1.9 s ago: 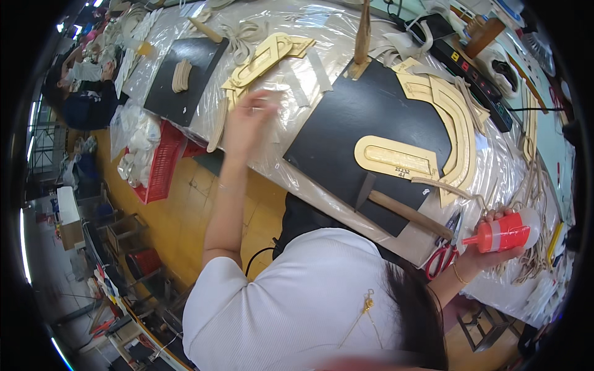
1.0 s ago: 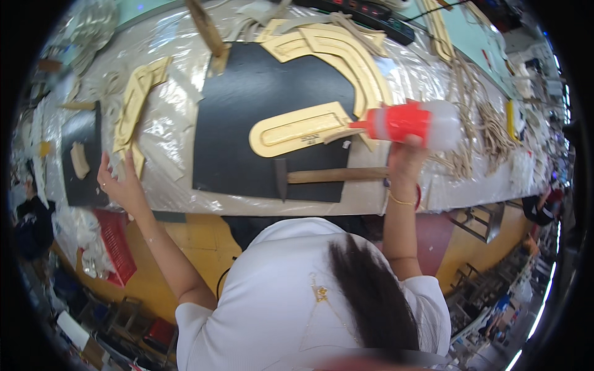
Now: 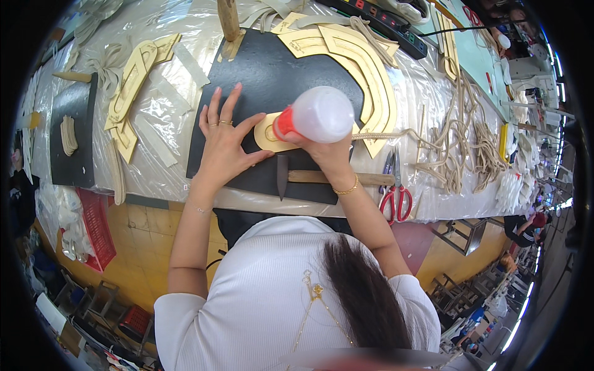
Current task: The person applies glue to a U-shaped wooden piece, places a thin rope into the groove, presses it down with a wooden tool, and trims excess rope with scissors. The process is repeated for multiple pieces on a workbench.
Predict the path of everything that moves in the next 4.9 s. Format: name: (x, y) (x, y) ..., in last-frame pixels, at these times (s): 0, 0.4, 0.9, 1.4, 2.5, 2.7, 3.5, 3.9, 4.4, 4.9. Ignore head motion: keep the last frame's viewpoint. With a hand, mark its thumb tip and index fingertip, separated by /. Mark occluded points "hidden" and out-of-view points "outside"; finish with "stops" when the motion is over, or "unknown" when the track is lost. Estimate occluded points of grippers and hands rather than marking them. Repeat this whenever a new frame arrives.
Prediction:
red and white glue bottle: (314, 117) (393, 99) (432, 145) (474, 162) (419, 197) (417, 194) (424, 194) stops
U-shaped wooden template marked 25232 41: (271, 133) (311, 128) stops
long beige braided rope: (385, 135) (385, 135) (373, 136) (403, 160) (383, 89) stops
left hand: (267, 153)/(262, 119) (281, 146)/(268, 109) (320, 140)/(320, 131) (407, 164)/(408, 152) (291, 45)/(288, 34) (269, 38)/(264, 26) (282, 40)/(278, 34) (174, 48)/(166, 45) (178, 51)/(174, 49) (173, 43)/(175, 34)
right hand: (281, 137)/(301, 107) (430, 106)/(393, 83) (465, 162)/(444, 133) (504, 190)/(488, 142) (408, 206)/(424, 192) (411, 199)/(430, 186) (430, 173)/(442, 157) (412, 162)/(423, 142) (403, 160)/(414, 139) (380, 155)/(386, 130)

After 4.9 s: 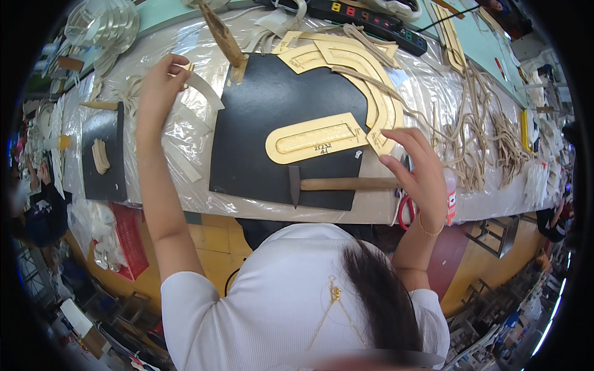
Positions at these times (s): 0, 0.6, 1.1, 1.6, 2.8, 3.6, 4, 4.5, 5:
U-shaped wooden template marked 25232 41: (316, 138) (316, 138) (312, 141) (314, 141) (313, 138) (315, 137) (282, 116) (271, 116) (296, 129)
long beige braided rope: (388, 91) (388, 91) (388, 91) (388, 91) (388, 91) (388, 91) (388, 91) (377, 102) (359, 127)
flat grey fabric strip: (204, 89) (307, 146) (286, 147) (287, 145) (315, 137) (328, 131) (283, 116) (272, 117) (298, 129)
left hand: (186, 74)/(186, 65) (283, 142)/(289, 115) (283, 165)/(273, 140) (285, 167)/(286, 148) (276, 167)/(281, 148) (276, 167)/(279, 147) (268, 165)/(274, 152) (255, 141)/(267, 126) (293, 162)/(297, 142)
right hand: (383, 157)/(386, 131) (316, 150)/(313, 152) (292, 145)/(304, 143) (294, 142)/(305, 140) (346, 126)/(349, 107) (298, 176)/(299, 147) (347, 125)/(350, 110) (355, 100)/(361, 97) (337, 134)/(345, 119)

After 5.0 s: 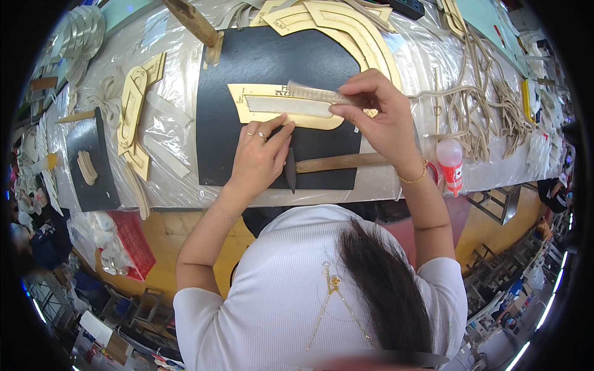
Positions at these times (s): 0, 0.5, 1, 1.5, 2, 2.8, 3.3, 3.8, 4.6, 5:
long beige braided rope: (357, 99) (314, 130) (328, 138) (328, 152) (317, 146) (326, 135) (361, 116) (370, 125) (367, 123) (315, 111)
flat grey fabric strip: (288, 106) (289, 106) (289, 106) (289, 106) (289, 106) (289, 106) (289, 106) (265, 107) hidden hidden
left hand: (286, 142)/(288, 120) (284, 148)/(281, 126) (323, 152)/(328, 125) (278, 160)/(284, 151) (255, 160)/(252, 151) (191, 157)/(188, 150) (276, 133)/(276, 125) (250, 125)/(246, 110) (257, 128)/(259, 105) (255, 128)/(257, 103)
right hand: (333, 110)/(341, 92) (306, 140)/(306, 121) (327, 145)/(330, 137) (369, 157)/(376, 149) (372, 154)/(374, 141) (431, 132)/(428, 136) (445, 107)/(445, 89) (278, 107)/(279, 100) (272, 104)/(278, 100) (297, 111)/(296, 103)

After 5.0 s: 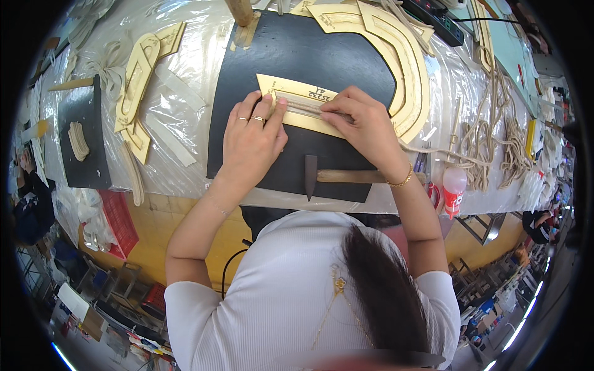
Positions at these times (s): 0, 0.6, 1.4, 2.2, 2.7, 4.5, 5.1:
U-shaped wooden template marked 25232 41: (309, 106) (306, 105) (312, 107) (309, 106) (314, 116) (349, 180) (348, 163)
long beige braided rope: (339, 117) (333, 115) (352, 118) (345, 117) (384, 126) (415, 131) (430, 119)
red-handled scissors: (430, 184) (430, 184) (430, 184) (430, 184) (421, 184) (406, 175) (428, 187)
left hand: (275, 124)/(284, 99) (275, 126)/(283, 97) (307, 138)/(314, 105) (326, 140)/(338, 110) (337, 119)/(334, 95) (391, 173)/(385, 150) (385, 153)/(374, 140)
right hand: (325, 116)/(325, 108) (323, 113)/(325, 110) (358, 121)/(360, 118) (356, 120)/(360, 118) (422, 203)/(433, 188) (386, 205)/(426, 180) (412, 195)/(431, 192)

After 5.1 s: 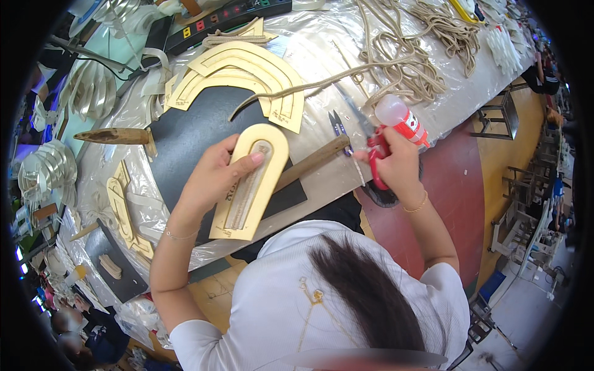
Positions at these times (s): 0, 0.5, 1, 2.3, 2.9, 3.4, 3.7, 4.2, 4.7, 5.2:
U-shaped wooden template marked 25232 41: (248, 183) (224, 158) (220, 172) (193, 184) (222, 167) stops
long beige braided rope: (311, 86) (311, 86) (252, 121) (242, 189) (276, 143) (277, 141) (278, 141) (277, 137) (281, 135) (288, 130)
red-handled scissors: (371, 139) (363, 145) stops
left hand: (263, 156)/(260, 149) (244, 149)/(232, 129) (228, 187)/(200, 166) (203, 214)/(198, 200) (218, 202)/(206, 190) (223, 199)/(207, 182) (220, 198)/(208, 182) (226, 204)/(212, 184) (228, 203)/(216, 178) (228, 200)/(224, 174)
right hand: (350, 161)/(374, 141) (358, 141)/(360, 125) (230, 145)/(225, 141) (223, 208)/(214, 198) (218, 183)/(218, 176) (219, 182)/(218, 177) (221, 181)/(218, 176) (238, 182)/(221, 175) (250, 171)/(229, 167) (256, 171)/(232, 167)

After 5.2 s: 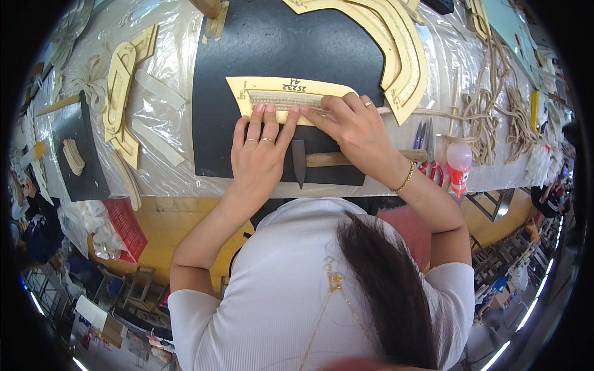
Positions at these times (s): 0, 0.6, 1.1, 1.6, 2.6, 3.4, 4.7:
U-shaped wooden template marked 25232 41: (290, 101) (253, 97) (253, 96) (255, 96) (263, 69) (299, 60) (325, 71)
long beige braided rope: (382, 110) (369, 110) (370, 110) (379, 111) (377, 79) (374, 83) (372, 89)
left hand: (272, 138)/(289, 109) (255, 136)/(261, 100) (275, 132)/(278, 101) (300, 131)/(291, 103) (303, 129)/(297, 100) (293, 130)/(295, 104) (294, 143)/(296, 118)
right hand: (329, 128)/(306, 108) (309, 126)/(292, 107) (313, 127)/(294, 106) (315, 116)/(316, 105) (304, 97)/(306, 90) (305, 100)/(319, 93) (310, 110)/(311, 103)

